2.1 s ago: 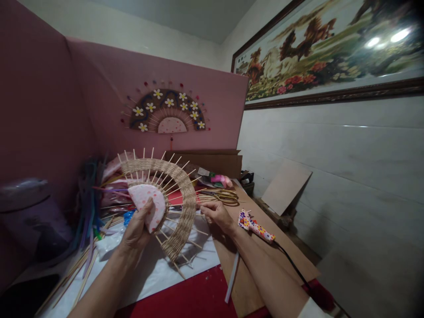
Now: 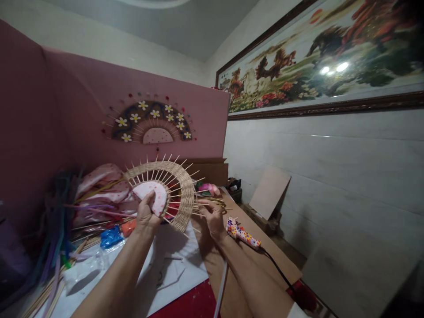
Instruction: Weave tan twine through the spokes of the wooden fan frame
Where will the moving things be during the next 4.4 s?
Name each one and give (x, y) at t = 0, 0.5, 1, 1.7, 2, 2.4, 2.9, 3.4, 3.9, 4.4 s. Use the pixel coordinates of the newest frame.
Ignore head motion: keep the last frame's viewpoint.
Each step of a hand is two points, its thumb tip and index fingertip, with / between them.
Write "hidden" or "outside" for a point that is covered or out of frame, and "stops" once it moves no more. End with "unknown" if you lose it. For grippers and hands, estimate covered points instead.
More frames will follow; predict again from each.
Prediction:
twine-woven wooden fan frame: (162, 188) (164, 188) (155, 184) (159, 180) (149, 173) (141, 168) (151, 168) (151, 171) (152, 172) (156, 174)
left hand: (155, 192)/(155, 187) (156, 194)/(157, 189) (149, 190)/(152, 185) (154, 186)/(154, 181) (146, 181)/(146, 179) (141, 178)/(140, 177) (152, 179)/(151, 176) (155, 184)/(156, 176) (155, 184)/(158, 176) (157, 184)/(161, 176)
right hand: (199, 205)/(196, 202) (198, 205)/(195, 200) (195, 211)/(192, 207) (194, 214)/(189, 210) (194, 215)/(189, 210) (192, 219)/(187, 213) (193, 217)/(189, 210) (198, 213)/(195, 207) (197, 214)/(193, 209) (195, 216)/(191, 210)

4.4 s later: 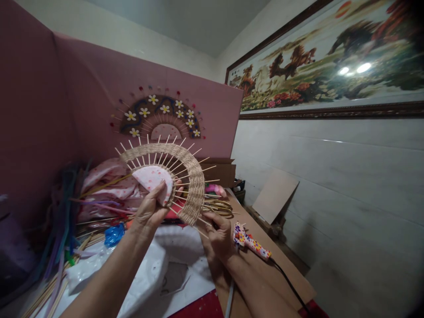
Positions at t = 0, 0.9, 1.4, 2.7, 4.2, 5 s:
twine-woven wooden fan frame: (164, 173) (155, 168) (147, 163) (154, 169) stops
left hand: (166, 184)/(170, 175) (158, 181)/(164, 172) (155, 178)/(159, 172) (158, 180)/(164, 172) (162, 180)/(165, 174) (163, 181)/(168, 178)
right hand: (205, 221)/(201, 215) (202, 222)/(197, 216) (204, 222)/(202, 222) (199, 224)/(195, 221) (207, 215)/(206, 216) (210, 212)/(208, 214)

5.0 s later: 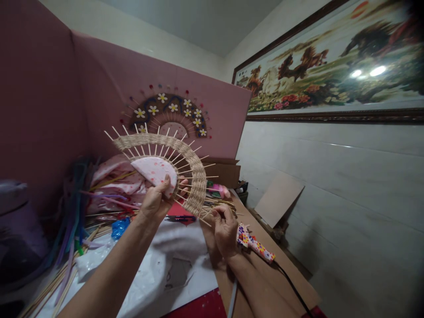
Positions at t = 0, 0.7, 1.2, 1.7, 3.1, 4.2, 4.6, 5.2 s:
twine-woven wooden fan frame: (164, 164) (178, 173) (176, 170) (169, 170) (167, 170) (177, 172) (175, 171) (172, 171)
left hand: (170, 178)/(176, 175) (181, 185)/(186, 181) (174, 178)/(182, 176) (167, 178)/(173, 173) (166, 176)/(171, 172) (174, 179)/(181, 178) (172, 178)/(180, 178) (169, 177)/(177, 179)

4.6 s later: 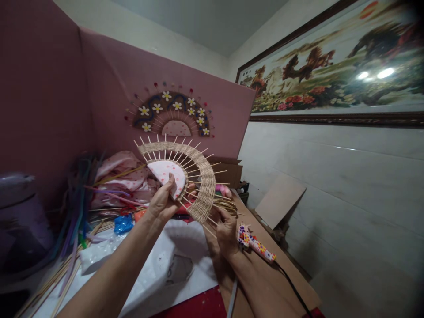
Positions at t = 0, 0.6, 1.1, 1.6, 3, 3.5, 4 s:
twine-woven wooden fan frame: (178, 169) (175, 169) (175, 169) (176, 171) (178, 178) (178, 179) hidden
right hand: (212, 212)/(208, 207) (215, 211)/(213, 213) (216, 210)/(216, 212) (214, 210)/(214, 213) (209, 212)/(207, 214) (208, 213)/(206, 216) (206, 215)/(204, 218)

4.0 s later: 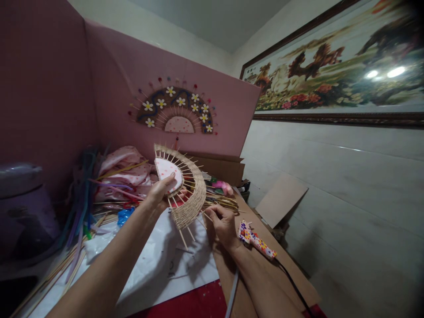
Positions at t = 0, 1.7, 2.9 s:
right hand: (208, 210)/(206, 213) (219, 204)/(215, 203) (226, 200)/(224, 201)

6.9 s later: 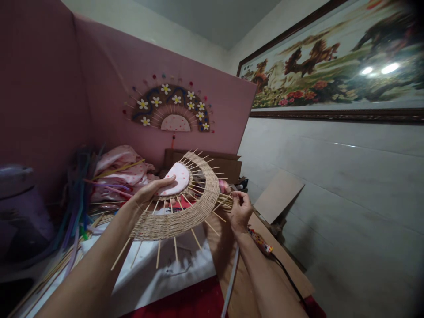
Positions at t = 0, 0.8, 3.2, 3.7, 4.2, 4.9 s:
twine-woven wooden fan frame: (185, 192) (188, 194) (197, 175) (218, 185) (214, 204) (218, 204)
left hand: (175, 180)/(183, 185) (178, 184)/(182, 193) (202, 187)/(205, 185) (209, 212)/(211, 203) (183, 180)/(189, 178) (192, 187)/(193, 187)
right hand: (236, 193)/(234, 194) (238, 190)/(237, 193) (221, 197)/(216, 195) (232, 192)/(227, 190) (229, 194)/(224, 194) (231, 194)/(228, 195)

